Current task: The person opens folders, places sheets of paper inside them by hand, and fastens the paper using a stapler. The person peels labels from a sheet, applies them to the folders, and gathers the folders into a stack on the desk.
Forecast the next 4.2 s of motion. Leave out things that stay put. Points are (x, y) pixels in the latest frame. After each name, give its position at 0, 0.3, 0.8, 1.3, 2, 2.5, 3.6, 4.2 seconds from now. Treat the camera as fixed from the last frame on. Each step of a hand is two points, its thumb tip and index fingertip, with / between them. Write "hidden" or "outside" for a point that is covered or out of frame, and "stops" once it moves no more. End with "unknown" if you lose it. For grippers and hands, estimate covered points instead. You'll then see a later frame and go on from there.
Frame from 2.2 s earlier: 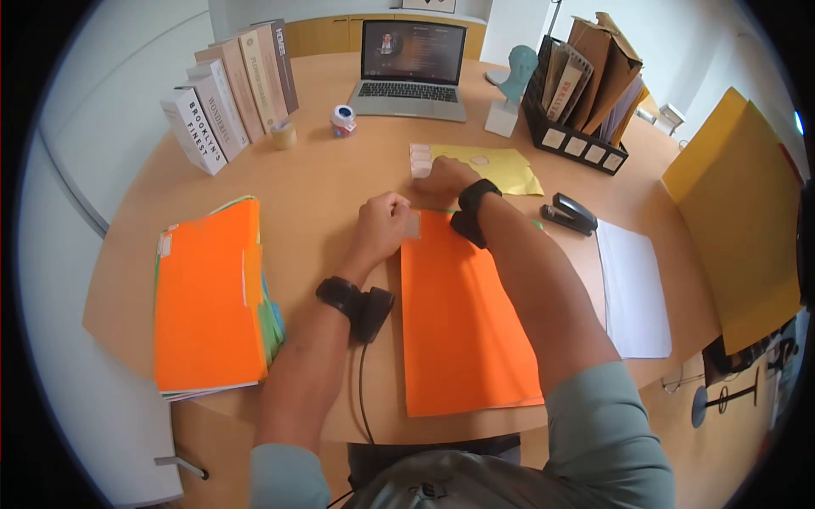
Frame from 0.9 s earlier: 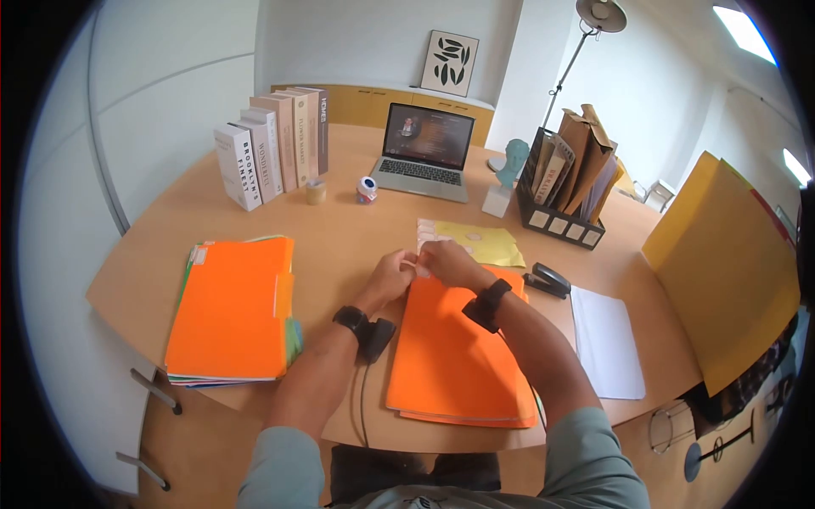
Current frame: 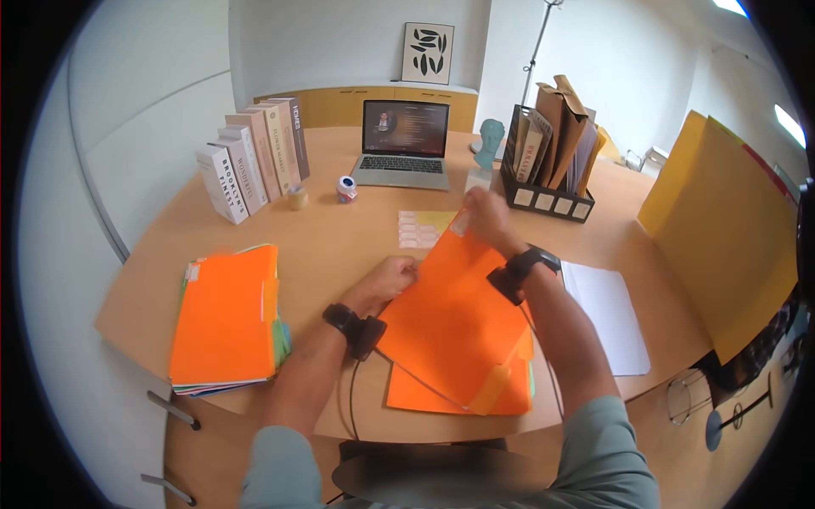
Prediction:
orange folder: (456, 318) (416, 268) (213, 298) (233, 315) stops
orange folder: (446, 382) (446, 382) (446, 382) (446, 382) (489, 336) (471, 333) (467, 339) (461, 335)
left hand: (418, 274)/(421, 277) (354, 231)/(360, 236) (159, 292)/(163, 296) (292, 269)/(295, 277) (410, 301)/(405, 316) (412, 254)/(416, 249) (427, 264)/(434, 260) (416, 251)/(423, 254)
right hand: (473, 203)/(469, 200) (554, 206)/(549, 206) (516, 268)/(515, 279) (530, 264)/(523, 272) (540, 268)/(531, 269) (514, 287)/(509, 288) (504, 292)/(501, 301) (536, 277)/(530, 291)

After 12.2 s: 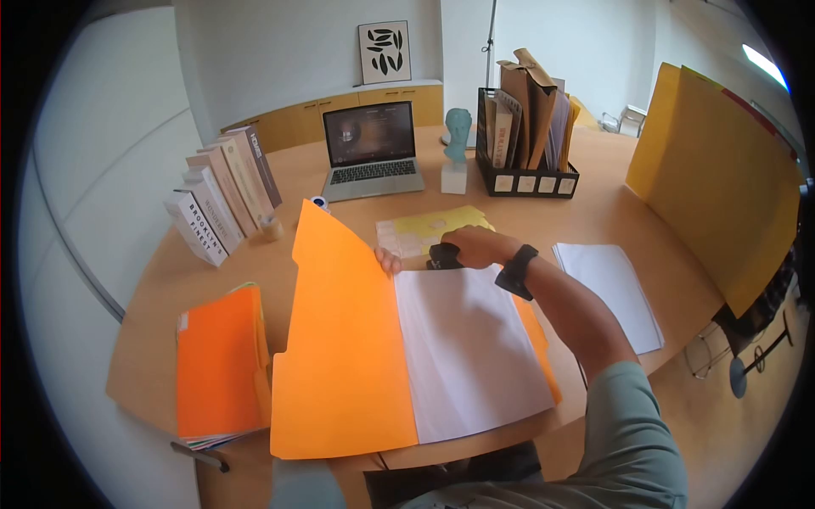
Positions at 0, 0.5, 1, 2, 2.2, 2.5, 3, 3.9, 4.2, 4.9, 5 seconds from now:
orange folder: hidden hidden hidden (398, 359) (396, 362) (392, 364) (470, 344) (457, 357) (457, 357) (466, 365) (469, 367)
black stapler: (446, 256) (449, 261) (445, 267) (456, 257) (497, 244) (515, 255) (529, 249) stops
right hand: (462, 255)/(449, 251) (465, 261)/(450, 259) (462, 267)/(443, 266) (474, 260)/(457, 254) (503, 245)/(496, 238) (520, 252)/(514, 243) (478, 208)/(481, 209) (411, 254)/(418, 252) (411, 243)/(408, 241) (399, 307)/(408, 289) (402, 306)/(408, 291)

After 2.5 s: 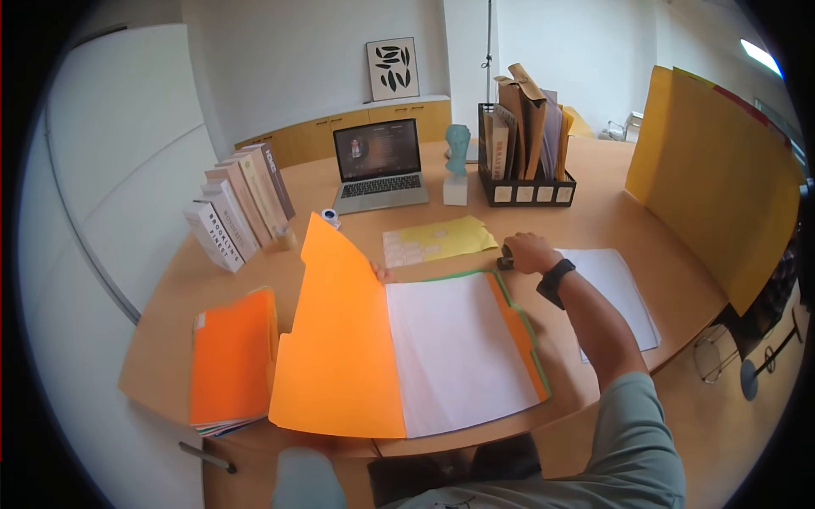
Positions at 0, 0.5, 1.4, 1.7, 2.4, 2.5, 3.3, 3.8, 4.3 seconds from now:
orange folder: (391, 356) (464, 340) (452, 353) (452, 353) (460, 360) stops
right hand: (515, 257)/(510, 249) (473, 217)/(476, 218) (413, 260)/(420, 259) (413, 250)/(411, 249) (401, 308)/(410, 292) (403, 307)/(410, 294) (398, 311)/(408, 292) (395, 308)/(406, 289) (405, 303)/(409, 287)

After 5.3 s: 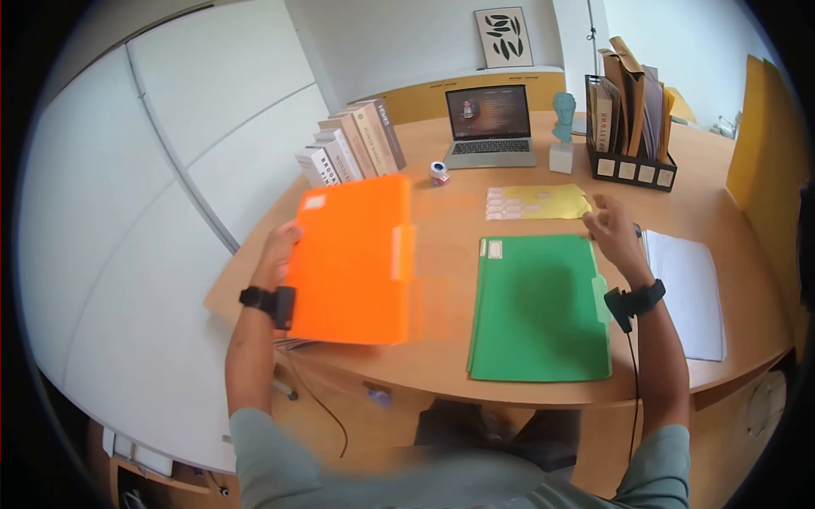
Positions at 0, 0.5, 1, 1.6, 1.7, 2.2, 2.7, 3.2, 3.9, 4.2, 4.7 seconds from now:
orange folder: (350, 262) (314, 283) (328, 283) stops
green folder: (541, 309) (541, 309) (541, 309) (545, 312) (544, 310) (529, 308) (483, 308) (476, 309) (481, 312) stops
white sheet of paper: (685, 293) (685, 293) (685, 293) (685, 293) (685, 293) (685, 293) (685, 293) (692, 290) (558, 293) (547, 306) (538, 309)
left hand: (304, 230)/(311, 227) (272, 263)/(273, 266) (400, 197)/(410, 199) (496, 225)/(508, 225) (500, 229)/(510, 226) (494, 228)/(503, 225) (470, 237)/(474, 236) (460, 244)/(463, 245) (452, 257)/(454, 257) stops
right hand: (587, 214)/(595, 198) (593, 241)/(593, 239) (598, 236)/(596, 237) (595, 244)/(595, 241) (598, 239)/(595, 238) (575, 220)/(565, 212) (706, 294)/(715, 293) (724, 280)/(727, 281) (604, 263)/(607, 274) (586, 274)/(593, 286) (579, 280)/(591, 292)

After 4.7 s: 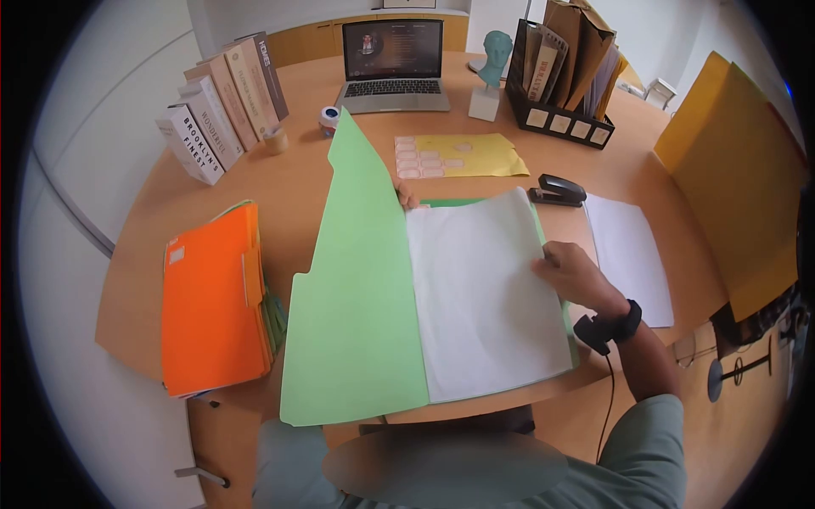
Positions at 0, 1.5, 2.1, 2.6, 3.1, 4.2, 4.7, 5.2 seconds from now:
green folder: (414, 303) (415, 304) (413, 306) (417, 302) (416, 299) (419, 305) (416, 302) (478, 284)
black stapler: (558, 191) (558, 191) (558, 191) (560, 191) (476, 187) (467, 206) (474, 197) (545, 175)
left hand: (365, 242)/(367, 242) (373, 239)/(374, 240) (379, 241)/(378, 242) (407, 218)/(406, 219) (420, 207)/(419, 209) (420, 200)/(417, 203) (405, 192)/(405, 195) (422, 186)/(423, 188)
right hand: (539, 263)/(551, 275) (458, 153)/(462, 161) (451, 158)/(458, 161) (547, 183)/(543, 175) (488, 185)/(482, 178) (486, 208)/(466, 205) (493, 199)/(477, 194) (552, 176)/(541, 167)

